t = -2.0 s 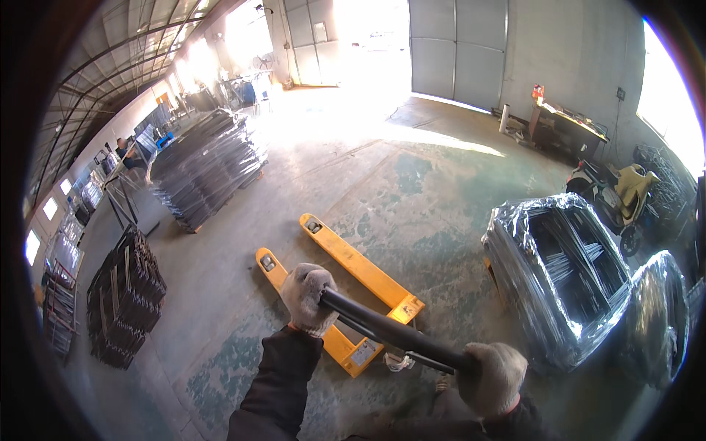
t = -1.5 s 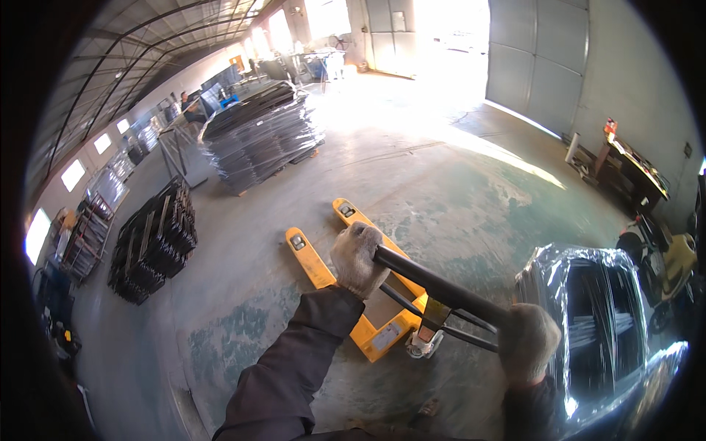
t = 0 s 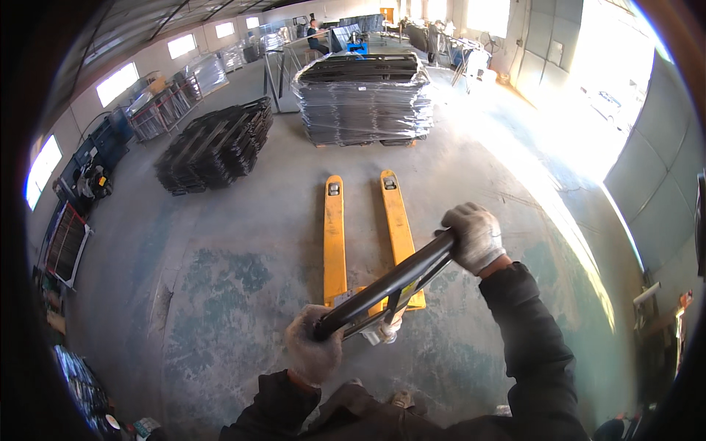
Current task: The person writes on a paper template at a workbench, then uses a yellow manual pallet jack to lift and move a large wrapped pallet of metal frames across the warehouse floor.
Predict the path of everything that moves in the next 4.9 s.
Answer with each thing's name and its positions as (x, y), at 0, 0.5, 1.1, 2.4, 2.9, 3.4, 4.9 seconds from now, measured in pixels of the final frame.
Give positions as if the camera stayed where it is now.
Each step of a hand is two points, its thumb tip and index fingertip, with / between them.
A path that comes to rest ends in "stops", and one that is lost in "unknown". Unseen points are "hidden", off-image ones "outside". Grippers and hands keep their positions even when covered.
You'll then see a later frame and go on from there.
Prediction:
yellow manual pallet jack: (375, 293) (314, 210) (321, 141) (340, 86) (348, 92) (352, 113) (355, 108)
left hand: (338, 323)/(334, 318) (276, 226)/(275, 223) (278, 144)/(278, 144) (319, 89)/(318, 89) (318, 122)/(318, 119) (314, 167)/(314, 171) (329, 164)/(328, 166)
right hand: (444, 231)/(450, 226) (367, 177)/(380, 175) (353, 126)/(361, 126) (365, 85)/(367, 84) (359, 118)/(365, 119) (352, 166)/(354, 168) (355, 160)/(358, 164)

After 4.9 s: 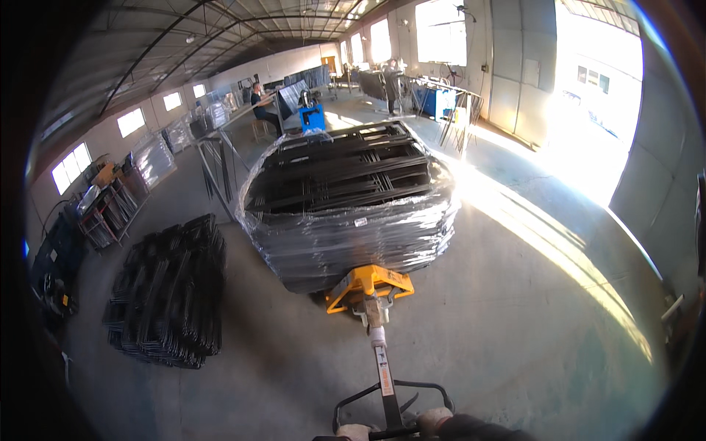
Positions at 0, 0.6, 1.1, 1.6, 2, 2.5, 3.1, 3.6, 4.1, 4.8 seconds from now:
left hand: (372, 435)/(369, 433) (376, 429)/(374, 426) (345, 355)/(344, 352) (364, 426)/(365, 421) (356, 395)/(355, 393) (344, 384)/(345, 382) outside/(370, 440) (353, 395)/(353, 393) (344, 395)/(346, 388) (357, 435)/(362, 430)
right hand: (420, 429)/(421, 424) (424, 420)/(427, 414) (415, 339)/(418, 335) (419, 418)/(424, 412) (416, 386)/(421, 381) (411, 382)/(415, 376) (415, 439)/(417, 432) (416, 386)/(419, 381) (423, 383)/(424, 379) (420, 425)/(426, 420)

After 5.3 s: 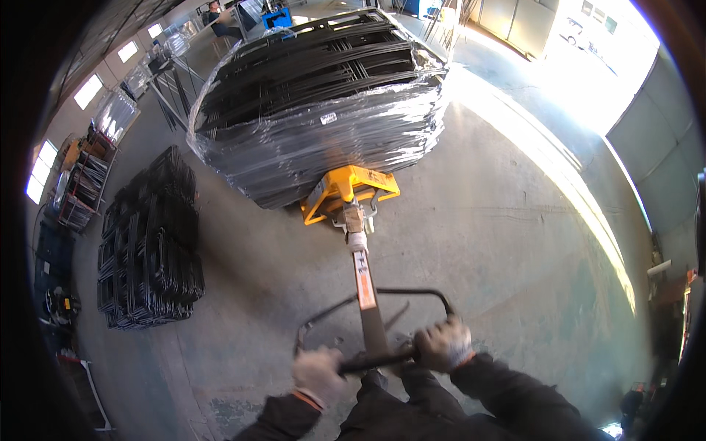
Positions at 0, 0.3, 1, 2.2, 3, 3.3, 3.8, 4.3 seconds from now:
yellow manual pallet jack: (351, 201) (351, 206) (345, 208) (324, 261) (298, 272) (294, 277) (257, 297) (211, 315)
plastic-wrapped pallet of black metal frames: (319, 108) (319, 108) (314, 105) (310, 110) (295, 115) (288, 121) (261, 132) (223, 149)
left hand: (341, 369)/(341, 364) (362, 390)/(363, 383) (362, 384)/(360, 382) (352, 353)/(351, 349) (336, 363)/(336, 360) (333, 369)/(332, 367) (308, 390)/(309, 385) (230, 436)/(232, 430)
right hand: (418, 347)/(423, 342) (417, 378)/(422, 370) (409, 368)/(414, 359) (404, 352)/(410, 340) (390, 368)/(399, 355) (386, 377)/(395, 365) (372, 397)/(381, 384) (304, 429)/(316, 418)

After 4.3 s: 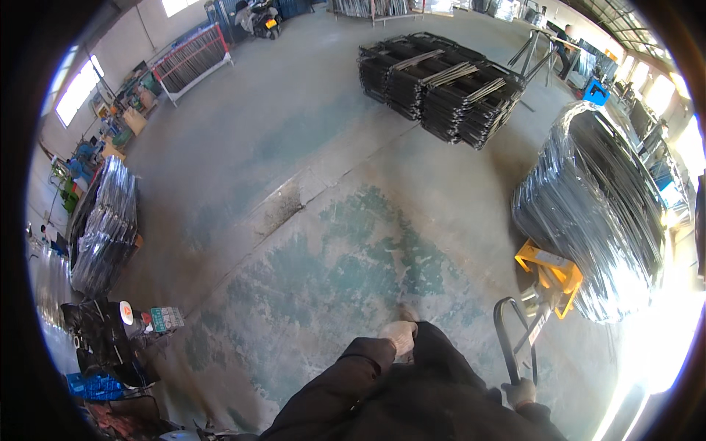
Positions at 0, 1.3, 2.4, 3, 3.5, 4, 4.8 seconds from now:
yellow manual pallet jack: (550, 282) (440, 134) outside outside outside outside outside
plastic-wrapped pallet of black metal frames: (591, 212) (533, 89) outside outside outside outside outside
left hand: (411, 337)/(414, 334) (215, 216)/(216, 215) (252, 19)/(254, 19) (315, 7)/(326, 9) (328, 6)/(333, 10) (346, 4)/(347, 9) (342, 8)/(344, 11)
right hand: (502, 386)/(513, 386) (352, 196)/(370, 216) (257, 36)/(261, 49) (268, 15)/(272, 30) (280, 3)/(283, 14) outside/(298, 7) (304, 6)/(301, 12)

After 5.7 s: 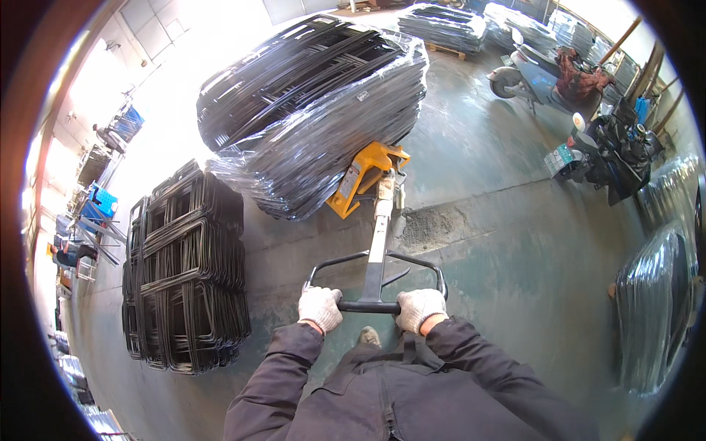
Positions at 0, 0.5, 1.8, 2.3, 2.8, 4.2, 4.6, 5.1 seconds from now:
yellow manual pallet jack: (377, 181) (367, 220) (380, 364) (368, 429) outside outside outside outside
plastic-wrapped pallet of black metal frames: (314, 115) (298, 143) (309, 300) (294, 396) outside outside outside outside
left hand: (332, 306)/(334, 304) (320, 340)/(323, 334) (333, 440)/(334, 437) outside outside outside outside outside
right hand: (400, 316)/(405, 310) (388, 353)/(394, 346) outside outside outside outside outside outside

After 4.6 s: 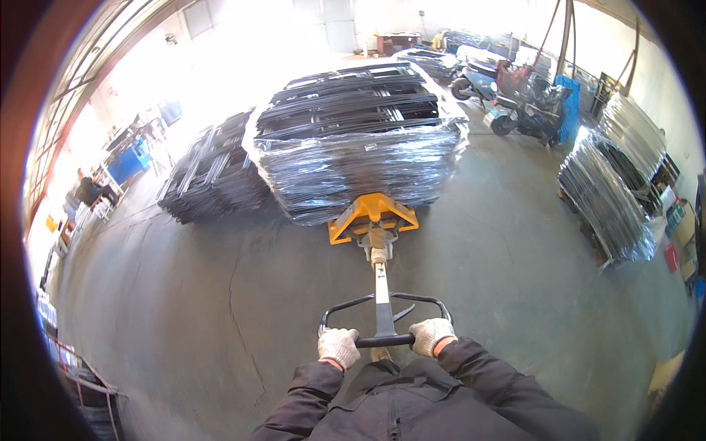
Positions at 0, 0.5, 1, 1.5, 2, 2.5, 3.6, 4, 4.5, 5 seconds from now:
yellow manual pallet jack: (375, 224) (353, 282) (308, 303) (299, 263) (278, 243) (255, 251) (146, 263) (121, 251) (115, 256) (103, 251)
plastic-wrapped pallet of black metal frames: (355, 141) (331, 189) (274, 218) (272, 171) (258, 155) (242, 155) (148, 188) (124, 192) (119, 198) (106, 195)
left hand: (352, 345)/(353, 343) (359, 395)/(360, 392) (342, 391)/(340, 386) (297, 382)/(299, 375) (242, 350)/(246, 348) (169, 352)/(174, 351) (94, 334)/(97, 336) (97, 329)/(100, 333) (85, 299)/(88, 301) (77, 278)/(79, 280)
right hand: (417, 342)/(417, 339) (417, 390)/(423, 384) (397, 397)/(406, 385) (374, 401)/(383, 395) (331, 389)/(343, 386) (254, 376)/(272, 373) (142, 307)/(143, 314) (121, 275)/(123, 279) (112, 281)/(115, 284) (94, 280)/(97, 283)

